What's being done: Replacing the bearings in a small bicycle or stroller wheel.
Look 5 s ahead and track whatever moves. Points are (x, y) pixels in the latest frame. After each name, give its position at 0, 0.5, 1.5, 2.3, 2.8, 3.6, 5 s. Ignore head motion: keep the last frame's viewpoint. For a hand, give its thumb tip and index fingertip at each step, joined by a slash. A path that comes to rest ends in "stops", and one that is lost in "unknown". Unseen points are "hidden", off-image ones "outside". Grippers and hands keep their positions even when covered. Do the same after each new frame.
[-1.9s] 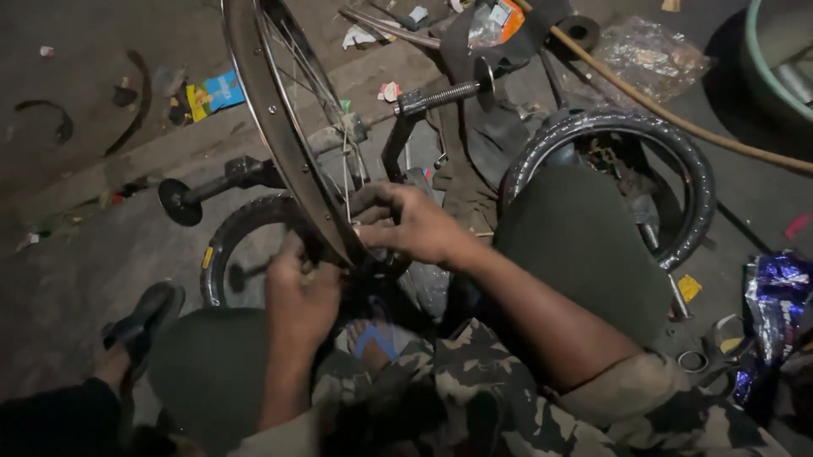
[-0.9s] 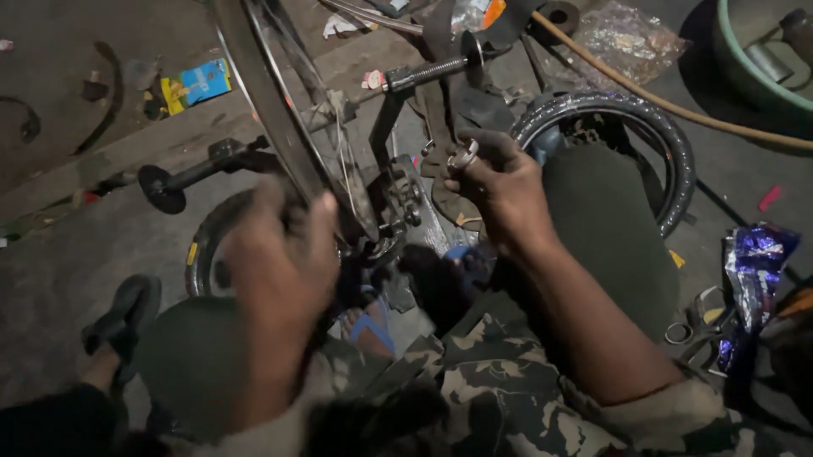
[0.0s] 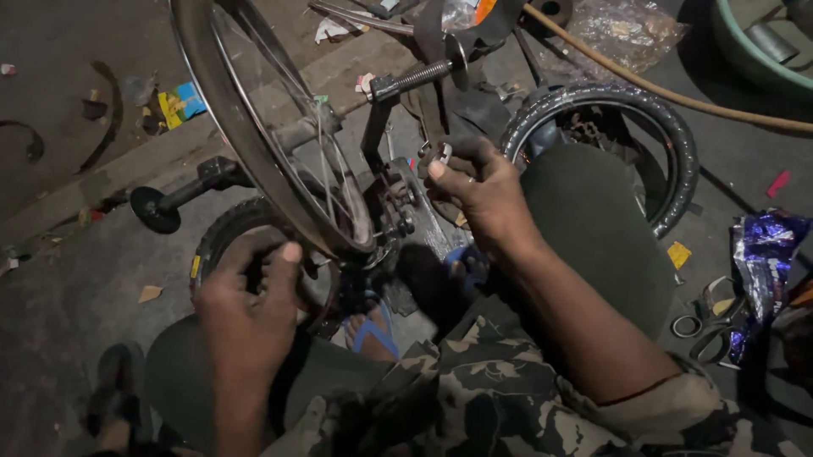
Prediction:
small spoked metal wheel: (282, 124) (278, 124) (263, 130) (262, 133) (246, 118) (272, 153) (288, 160)
round metal spoke wrench: (434, 156) (434, 163) (426, 166) (428, 168) (381, 192) (303, 170) (267, 183)
left hand: (292, 248)/(283, 238) (328, 257)/(316, 266) (337, 270)/(313, 269) (330, 268)/(319, 256) (323, 258)/(310, 250) (219, 193)/(222, 196) (231, 171)/(230, 170)
right hand: (435, 168)/(441, 147) (432, 173)/(436, 153) (424, 177)/(428, 156) (424, 180)/(429, 156) (379, 197)/(385, 177) (310, 200)/(298, 149) (271, 160)/(285, 217)

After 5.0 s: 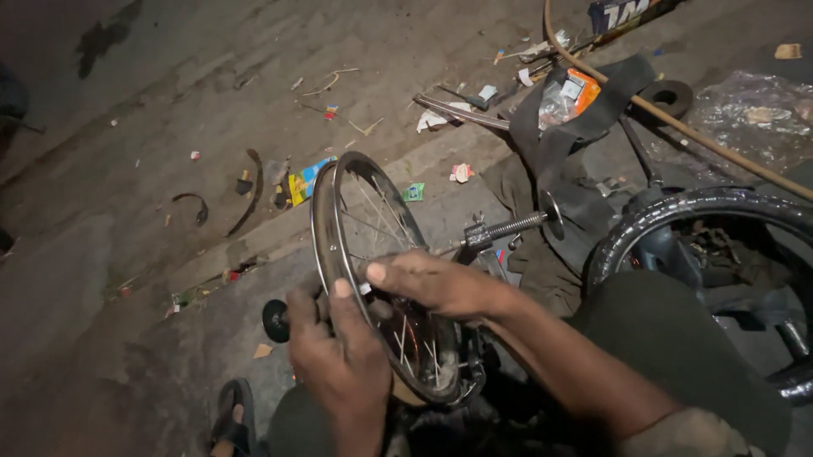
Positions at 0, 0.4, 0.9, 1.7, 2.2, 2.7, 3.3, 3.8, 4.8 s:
small spoked metal wheel: (385, 273) (381, 264) (381, 271) (378, 276) (377, 280) (374, 285) (385, 284) (380, 283) (380, 290)
round metal spoke wrench: (366, 287) (379, 293) (379, 290) (377, 297) (372, 293) (368, 296) (405, 332) (403, 324) (370, 241)
left hand: (341, 285)/(339, 278) (347, 285)/(338, 281) (320, 307)/(331, 286) (342, 294)/(338, 285) (339, 294)/(337, 283) (336, 292)/(336, 284) (394, 341)/(370, 339) (378, 332)/(344, 319) (362, 330)/(367, 313)
right hand: (372, 272)/(377, 313) (368, 308)/(375, 283) (389, 305)/(366, 282) (387, 302)/(381, 286) (378, 316)/(359, 290) (376, 313)/(378, 277) (410, 348)/(407, 324) (413, 351)/(424, 320) (377, 237)/(372, 224)

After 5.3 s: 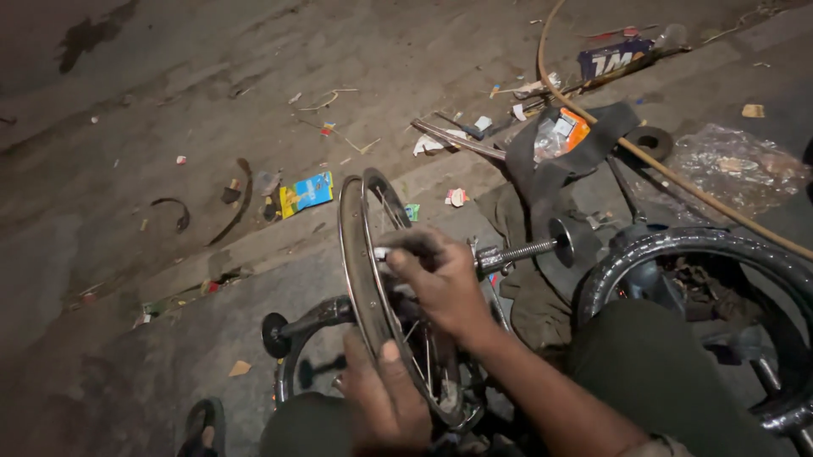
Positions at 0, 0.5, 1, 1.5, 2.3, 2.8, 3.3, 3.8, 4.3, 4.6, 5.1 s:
small spoked metal wheel: (400, 298) (393, 297) (384, 312) (397, 297) (394, 299) (385, 290) stops
round metal spoke wrench: (382, 254) (382, 260) (374, 270) (394, 232) (383, 240) (385, 239) (391, 242) hidden hidden hidden hidden
left hand: (392, 357)/(352, 339) (387, 335)/(371, 321) (398, 329)/(369, 315) (397, 332)/(363, 311) (386, 316)/(383, 309) (387, 322)/(382, 313) (391, 324)/(378, 308) (382, 320)/(368, 304) (376, 317)/(373, 304) stops
right hand: (392, 258)/(386, 249) (379, 270)/(382, 252) (380, 269)/(374, 267) (404, 227)/(401, 227) (361, 256)/(374, 237) (390, 217)/(377, 220) (376, 255)/(373, 243) (371, 231)/(367, 222) (369, 231)/(359, 232) (368, 223)/(358, 225) (370, 236)/(361, 226)

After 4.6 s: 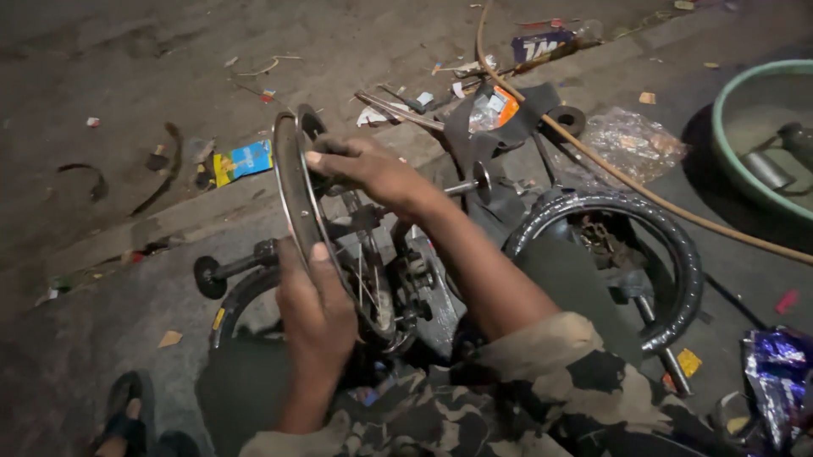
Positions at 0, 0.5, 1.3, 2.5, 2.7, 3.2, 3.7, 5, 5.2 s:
small spoked metal wheel: (338, 226) (335, 226) (331, 226) (338, 211) (329, 208) (331, 208) (330, 193) (328, 176) (324, 178)
round metal spoke wrench: hidden hidden (315, 174) (376, 282) (372, 290) (387, 306) (472, 212) (461, 212) (461, 214)
left hand: (322, 247)/(320, 240) (317, 249)/(318, 243) (320, 256)/(321, 248) (382, 326)/(372, 311) (374, 326)/(365, 310) (376, 338)/(372, 323) (362, 325)/(328, 295) (365, 314)/(349, 311) (363, 327)/(345, 324)
right hand: (315, 159)/(305, 165) (317, 173)/(308, 166) (324, 178)/(317, 164) (381, 285)/(390, 272) (377, 296)/(386, 264) (394, 316)/(384, 294) (478, 211)/(469, 198) (452, 215)/(453, 202) (451, 218)/(452, 203)

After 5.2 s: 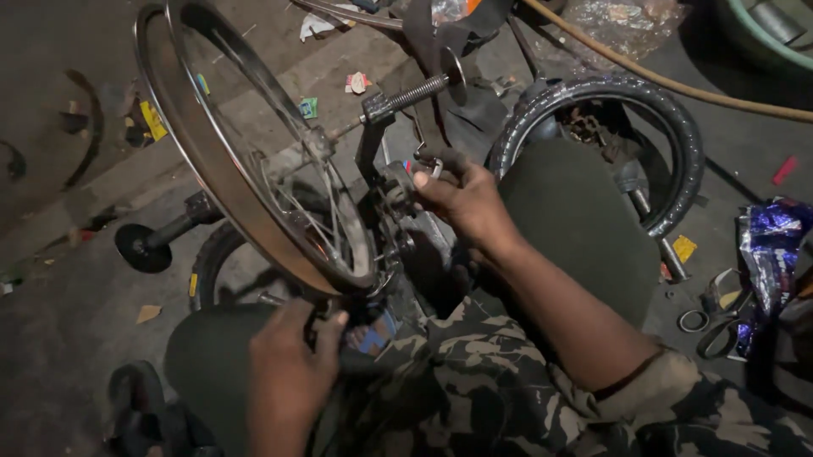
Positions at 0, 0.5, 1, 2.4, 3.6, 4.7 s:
small spoked metal wheel: (260, 152) (258, 151) (257, 155) (250, 165) (241, 173) (237, 178)
round metal spoke wrench: (432, 169) (435, 174) (426, 179) (411, 193) (358, 267) (347, 280)
left hand: (340, 315)/(319, 314) (282, 293)/(276, 285) (338, 302)/(317, 310) (324, 263)/(313, 243) (313, 272)/(329, 265) (326, 293)/(328, 287)
right hand: (420, 177)/(420, 157) (432, 182)/(430, 152) (425, 184)/(426, 161) (416, 198)/(409, 172) (359, 264)/(346, 248) (350, 281)/(345, 255)

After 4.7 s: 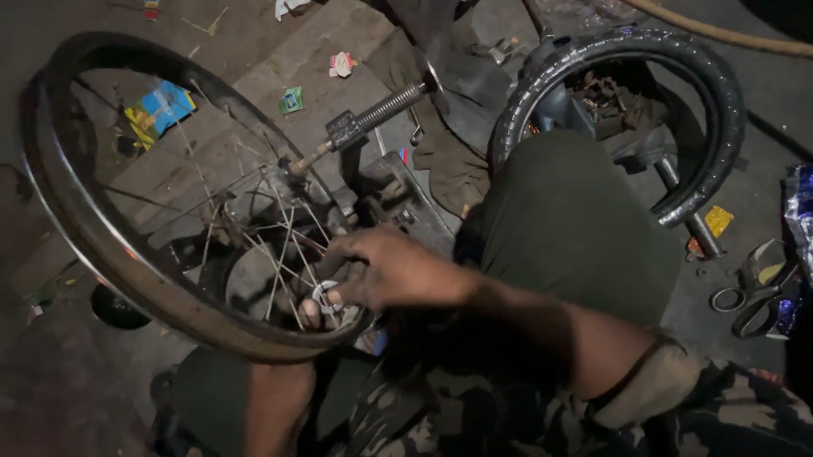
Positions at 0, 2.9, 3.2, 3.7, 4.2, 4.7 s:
small spoked metal wheel: (203, 201) (297, 225) (256, 218) (219, 227) (203, 235) (199, 239)
round metal spoke wrench: (328, 297) hidden (320, 308) (296, 323) hidden hidden
left hand: (311, 309)/(317, 299) (314, 278)/(307, 271) (323, 308)/(316, 298) (287, 326)/(287, 314) (307, 327)/(315, 310) (304, 343)/(310, 312)

